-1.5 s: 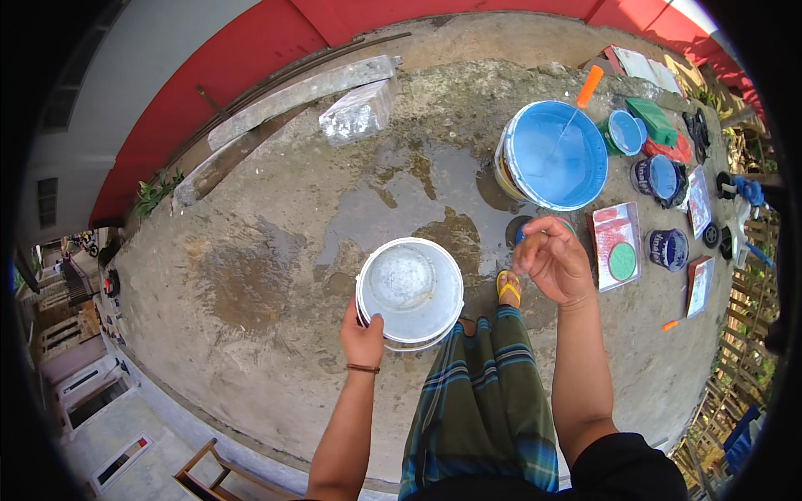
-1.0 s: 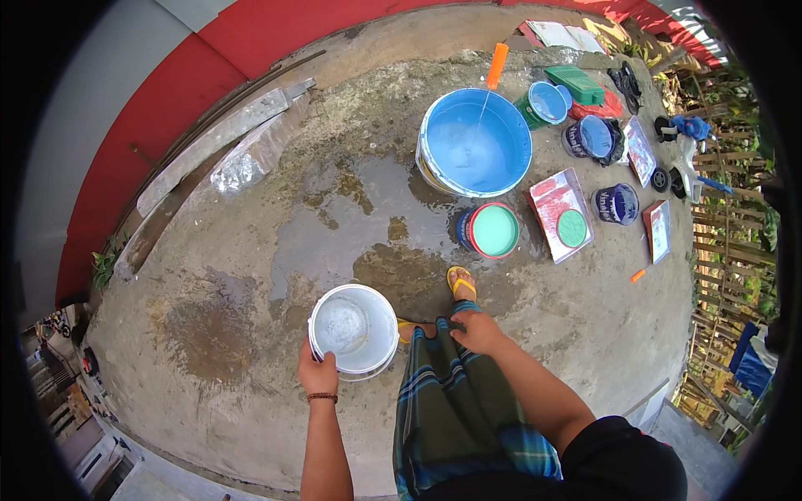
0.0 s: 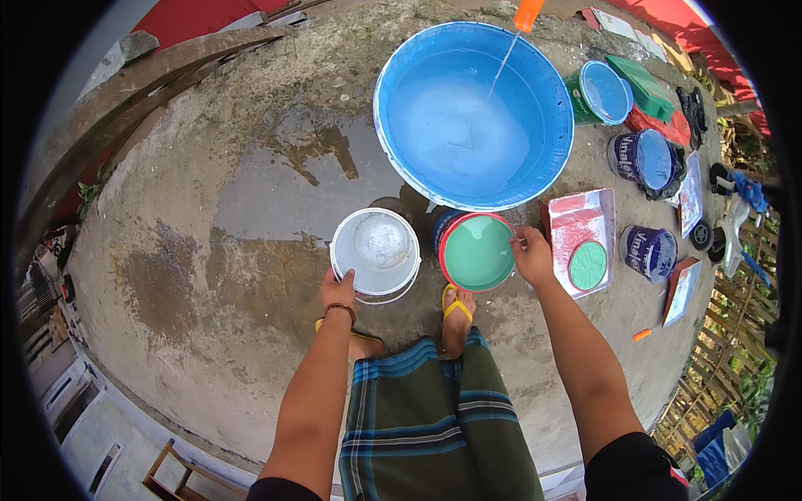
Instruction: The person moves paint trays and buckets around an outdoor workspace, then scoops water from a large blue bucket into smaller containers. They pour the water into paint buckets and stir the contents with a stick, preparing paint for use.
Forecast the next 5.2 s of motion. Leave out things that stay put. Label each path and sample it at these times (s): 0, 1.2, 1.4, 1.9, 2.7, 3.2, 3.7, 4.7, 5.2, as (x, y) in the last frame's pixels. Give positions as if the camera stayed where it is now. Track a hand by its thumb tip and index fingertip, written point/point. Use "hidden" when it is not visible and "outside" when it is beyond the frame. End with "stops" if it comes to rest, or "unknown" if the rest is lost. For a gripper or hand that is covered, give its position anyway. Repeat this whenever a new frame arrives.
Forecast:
red-rimmed paint bucket: (476, 250) (477, 258) (481, 278) (454, 306) (438, 295) (437, 292) (453, 295) (476, 259) (476, 259)
left hand: (350, 271)/(344, 263) (459, 293)/(456, 292) (454, 310)/(452, 307) (424, 326)/(426, 317) (405, 308)/(414, 307) (401, 305)/(410, 305) (418, 314)/(420, 311) (430, 313)/(422, 300) (347, 386)/(349, 379)
right hand: (514, 243)/(516, 235) (500, 231)/(501, 223) (508, 249)/(512, 244) (487, 261)/(491, 257) (466, 250)/(477, 249) (465, 248)/(476, 248) (484, 253)/(490, 251) (514, 270)/(525, 254) (518, 430)/(519, 427)

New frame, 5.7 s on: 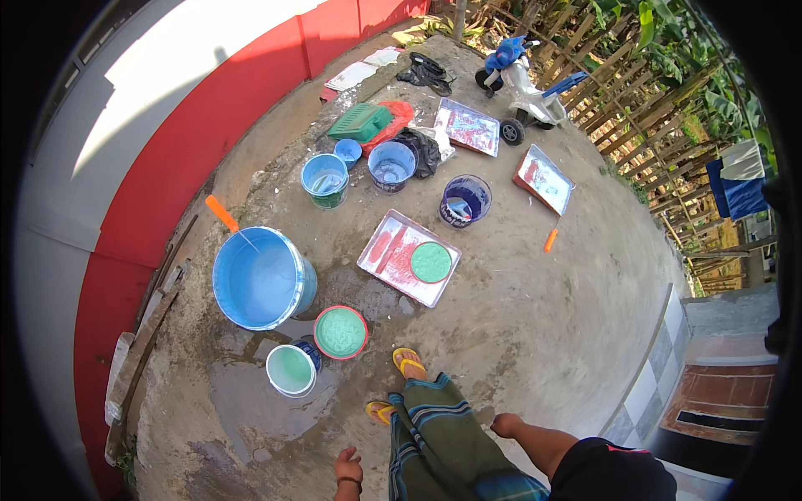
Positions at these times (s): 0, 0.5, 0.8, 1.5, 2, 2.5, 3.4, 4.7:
purple paint bucket: (465, 200) (465, 200) (465, 200) (465, 200) (465, 200) (465, 200) (426, 359) (341, 404)
paintbrush with blue and red handle: (459, 210) (459, 210) (459, 210) (465, 206) (431, 249) (415, 260) stops
left hand: (352, 457)/(353, 448) (370, 436)/(369, 434) (453, 371)/(454, 371) (473, 370)/(472, 370) (460, 373)/(460, 372) (457, 385)/(457, 384) (458, 400)/(458, 397) (389, 404)/(390, 399)
right hand: (492, 428)/(498, 428) (535, 407)/(538, 407) (518, 304)/(520, 306) (476, 210)/(478, 204) (457, 262)/(453, 256) (465, 236)/(462, 219) (430, 316)/(428, 321) (356, 378)/(348, 379)

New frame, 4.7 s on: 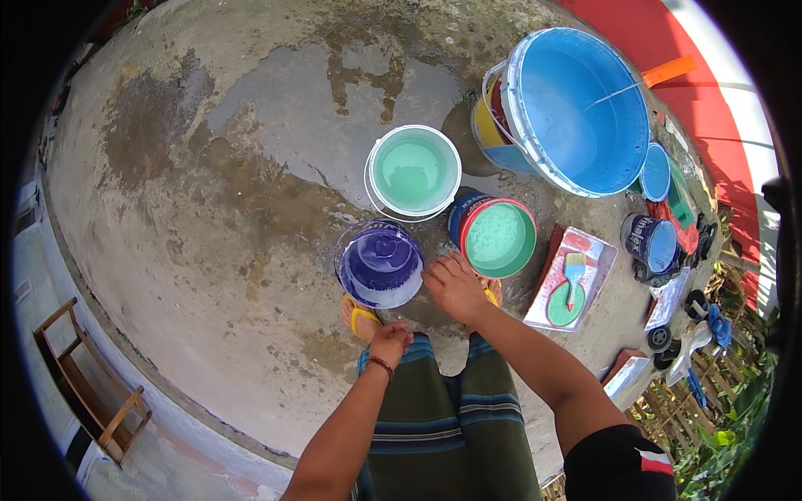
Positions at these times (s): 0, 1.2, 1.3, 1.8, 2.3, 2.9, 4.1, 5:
red-rimmed paint bucket: (494, 233) (482, 299) (473, 306) (441, 304) stops
left hand: (404, 328)/(408, 325) (445, 323)/(449, 320) (435, 326)/(440, 323) (406, 317)/(417, 320) (401, 310)/(412, 318) (397, 309)/(408, 317) (396, 310)/(408, 319) (407, 324)/(413, 330)
right hand: (440, 284)/(434, 272) (511, 263)/(509, 249) (503, 269)/(498, 252) (466, 266)/(468, 253) (454, 261)/(459, 252) (450, 259)/(455, 250) (447, 257)/(455, 245) (469, 264)/(468, 246)

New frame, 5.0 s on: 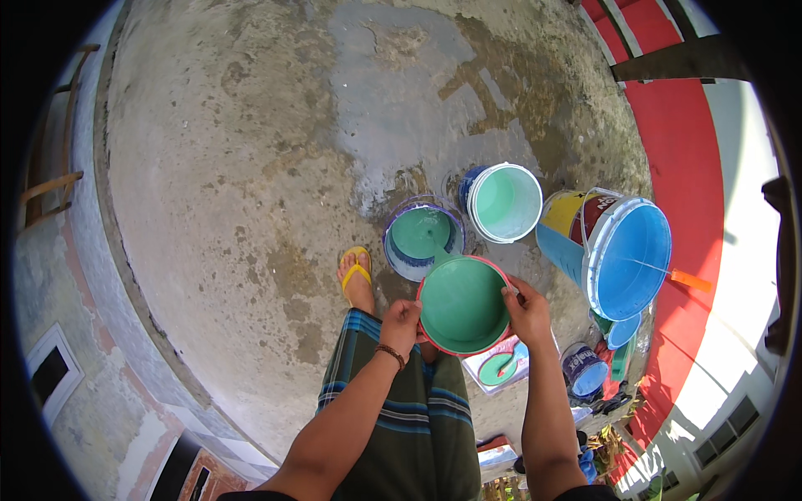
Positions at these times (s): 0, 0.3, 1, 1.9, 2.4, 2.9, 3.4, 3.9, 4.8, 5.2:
white paint bucket with blue label: (501, 202) (501, 202) (501, 202) (501, 202) (501, 202) (501, 202) (501, 202) (501, 202) (499, 197) (540, 225)
red-rimmed paint bucket: (464, 304) (468, 310) (466, 304) (453, 302) (452, 301) (456, 307) (486, 318) (512, 295) (519, 290) (519, 290)
left hand: (420, 302)/(420, 310) (422, 311)/(421, 318) (427, 320)/(414, 321) (419, 322)/(403, 321) (418, 320)/(403, 317) (419, 321)/(403, 317) (444, 329)/(436, 321) (479, 292)/(474, 284) (472, 182)/(466, 177) (507, 199)/(499, 194)
right hand: (506, 293)/(509, 281) (513, 301)/(516, 287) (513, 303)/(515, 296) (496, 308)/(499, 299) (497, 306)/(501, 298) (499, 312)/(501, 305) (523, 328)/(524, 323) (537, 312)/(538, 308) (495, 325)/(499, 319) (521, 283)/(525, 280)

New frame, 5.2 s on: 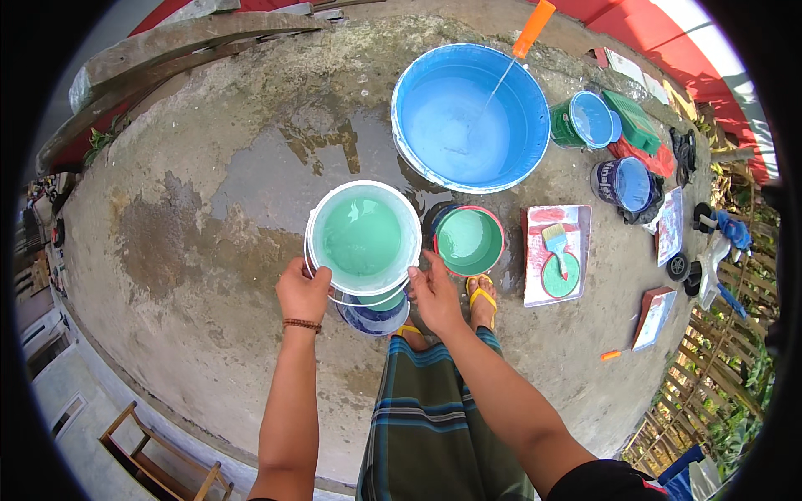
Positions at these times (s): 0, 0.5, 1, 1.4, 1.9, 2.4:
white paint bucket with blue label: (363, 239) (475, 323) (519, 300) (519, 285) (537, 293) (541, 298)
left hand: (324, 269)/(322, 269) (432, 362)/(423, 353) (346, 434)/(346, 430) (350, 449)/(352, 447) (357, 448)/(360, 448) (351, 441)/(355, 440)
right hand: (414, 274)/(427, 256) (517, 333)/(531, 293) (546, 278)/(546, 257) (536, 256)/(536, 246) (538, 245)/(532, 234) (549, 247)/(546, 240)

